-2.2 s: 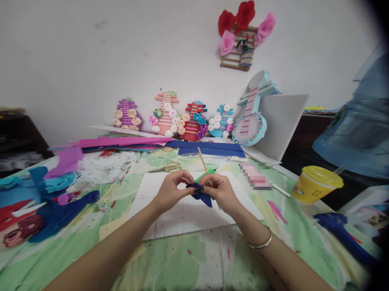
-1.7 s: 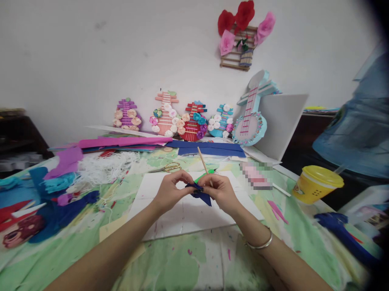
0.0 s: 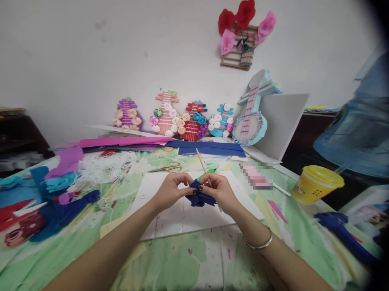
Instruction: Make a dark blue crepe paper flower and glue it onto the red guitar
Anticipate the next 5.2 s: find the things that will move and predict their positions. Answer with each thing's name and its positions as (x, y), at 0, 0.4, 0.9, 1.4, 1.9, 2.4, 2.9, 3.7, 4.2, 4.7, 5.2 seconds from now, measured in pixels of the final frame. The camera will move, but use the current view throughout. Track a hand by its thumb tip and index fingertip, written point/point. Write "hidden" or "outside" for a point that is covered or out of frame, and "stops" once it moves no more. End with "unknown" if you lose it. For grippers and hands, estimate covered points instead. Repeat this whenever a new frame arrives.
dark blue crepe paper flower: (199, 194) (197, 192) (194, 191) (191, 191) (191, 193) (192, 194) (194, 196) stops
thin wooden stick: (208, 178) (208, 180) (206, 172) (201, 177) (203, 179) (203, 179) (203, 180) (204, 184) stops
left hand: (199, 189)/(195, 189) (197, 188)/(193, 189) (195, 184)/(193, 183) (193, 181)/(193, 176) (192, 176)/(192, 180) (192, 181)/(193, 179) (193, 183)/(195, 182) (193, 190)/(192, 185) (192, 191)/(192, 187) (194, 190)/(196, 190) (192, 190)/(197, 190)
right hand: (199, 188)/(201, 186) (196, 190)/(200, 186) (206, 178)/(200, 171) (210, 179)/(206, 181) (210, 179)/(204, 181) (207, 178)/(204, 181) (207, 177)/(207, 182) (206, 180)/(205, 184) (198, 184)/(207, 189) stops

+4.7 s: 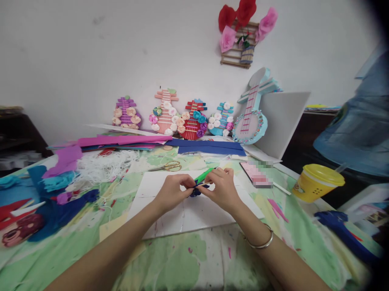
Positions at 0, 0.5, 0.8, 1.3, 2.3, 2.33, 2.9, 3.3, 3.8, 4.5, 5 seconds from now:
dark blue crepe paper flower: (195, 191) (196, 192) (194, 198) (194, 192) (200, 195) (200, 195) (201, 193) (198, 194) stops
thin wooden stick: (206, 184) (205, 184) (205, 185) (212, 168) (215, 166) (215, 166) (220, 172) (219, 177) (218, 176) (217, 176) (215, 171)
left hand: (194, 189)/(196, 189) (192, 189)/(198, 189) (192, 191)/(197, 190) (194, 185)/(190, 179) (199, 186)/(191, 182) (199, 186)/(191, 182) (199, 190)/(193, 184) (199, 189)/(199, 186) (197, 190)/(196, 189) (196, 194)/(196, 191) (197, 198)/(196, 193)
right hand: (199, 185)/(208, 186) (199, 184)/(207, 185) (198, 185)/(207, 188) (201, 181)/(203, 186) (198, 188)/(199, 186) (198, 188)/(199, 186) (198, 189)/(200, 188) (200, 187)/(199, 186) (198, 185)/(199, 186) (202, 182)/(206, 180) (203, 179)/(205, 180)

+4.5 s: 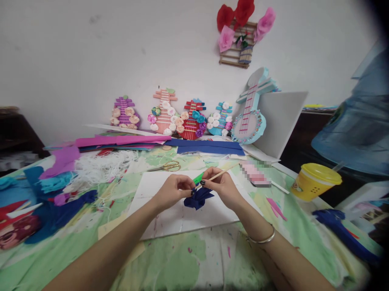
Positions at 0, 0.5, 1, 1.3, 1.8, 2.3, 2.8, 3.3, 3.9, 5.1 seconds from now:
dark blue crepe paper flower: (198, 198) (198, 196) (198, 195) (197, 197) (197, 196) (195, 188) (198, 195) stops
thin wooden stick: (216, 175) (214, 171) (212, 172) (209, 172) (209, 171) (194, 162) (207, 170) stops
left hand: (196, 194)/(195, 191) (196, 198)/(195, 192) (196, 199)/(194, 194) (195, 201)/(192, 195) (194, 202)/(193, 196) (195, 195)/(189, 187) (196, 202)/(190, 194) stops
right hand: (201, 182)/(205, 180) (202, 179)/(204, 179) (201, 181)/(202, 181) (200, 183)/(200, 182) (200, 182)/(199, 180) (201, 178)/(200, 171) (199, 181)/(199, 183) stops

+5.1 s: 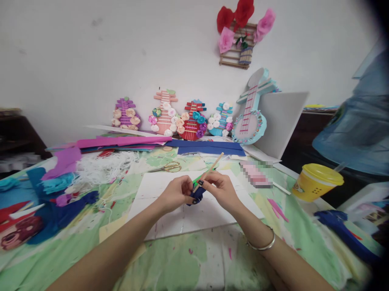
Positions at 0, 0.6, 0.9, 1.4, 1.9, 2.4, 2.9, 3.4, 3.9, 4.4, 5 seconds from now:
thin wooden stick: (207, 173) (208, 173) (207, 173) (207, 173) (207, 173) (207, 173) (207, 173) (207, 173) (207, 173) (207, 173) (232, 159)
right hand: (201, 181)/(199, 187) (200, 181)/(199, 187) (200, 181)/(200, 187) (200, 181)/(199, 187) (200, 181)/(199, 188) (200, 182)/(200, 188) (200, 181)/(199, 188) (200, 181)/(199, 187) (200, 181)/(199, 188) (201, 180)/(200, 186) (225, 162)/(222, 159)

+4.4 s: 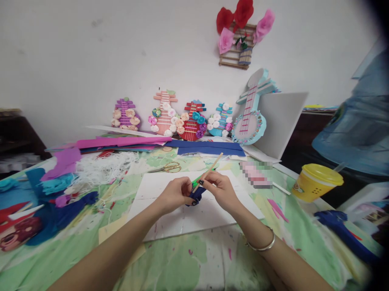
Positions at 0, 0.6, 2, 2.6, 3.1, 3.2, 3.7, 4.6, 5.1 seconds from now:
dark blue crepe paper flower: (196, 195) (196, 197) (202, 203) (203, 200) (204, 201) (204, 201) (204, 201) (200, 203) (202, 201)
thin wooden stick: (207, 173) (232, 159) (200, 181) (202, 179) (202, 180) (202, 180) (201, 180) (202, 181) (205, 179)
left hand: (193, 203)/(188, 193) (193, 204)/(188, 194) (194, 206)/(195, 200) (194, 193)/(197, 194) (197, 194)/(198, 191) (197, 194)/(198, 192) (196, 192)/(197, 192) (196, 190)/(196, 190) (197, 189)/(198, 188)
right hand: (201, 180)/(200, 186) (225, 163)/(222, 160) (201, 195)/(198, 194) (202, 189)/(198, 189) (200, 192)/(197, 191) (200, 192)/(197, 191) (199, 190)/(196, 190) (200, 190)/(199, 193) (201, 187)/(200, 190)

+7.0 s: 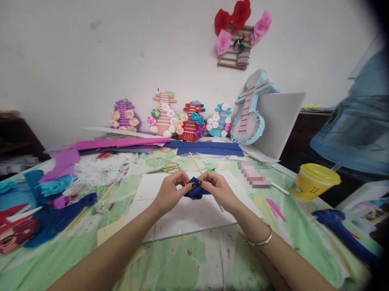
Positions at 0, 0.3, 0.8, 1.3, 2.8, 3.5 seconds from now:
dark blue crepe paper flower: (196, 189) (195, 192) (196, 193) (198, 199) (196, 198) (191, 196)
left hand: (195, 184)/(187, 188) (193, 184)/(188, 189) (192, 184)/(192, 180) (195, 193)/(195, 183) (196, 187)/(195, 188) (192, 183)/(191, 184)
right hand: (199, 182)/(201, 185) (197, 185)/(197, 187) (199, 188)/(199, 188) (199, 190)/(197, 190) (200, 192)/(197, 190) (208, 182)/(200, 183)

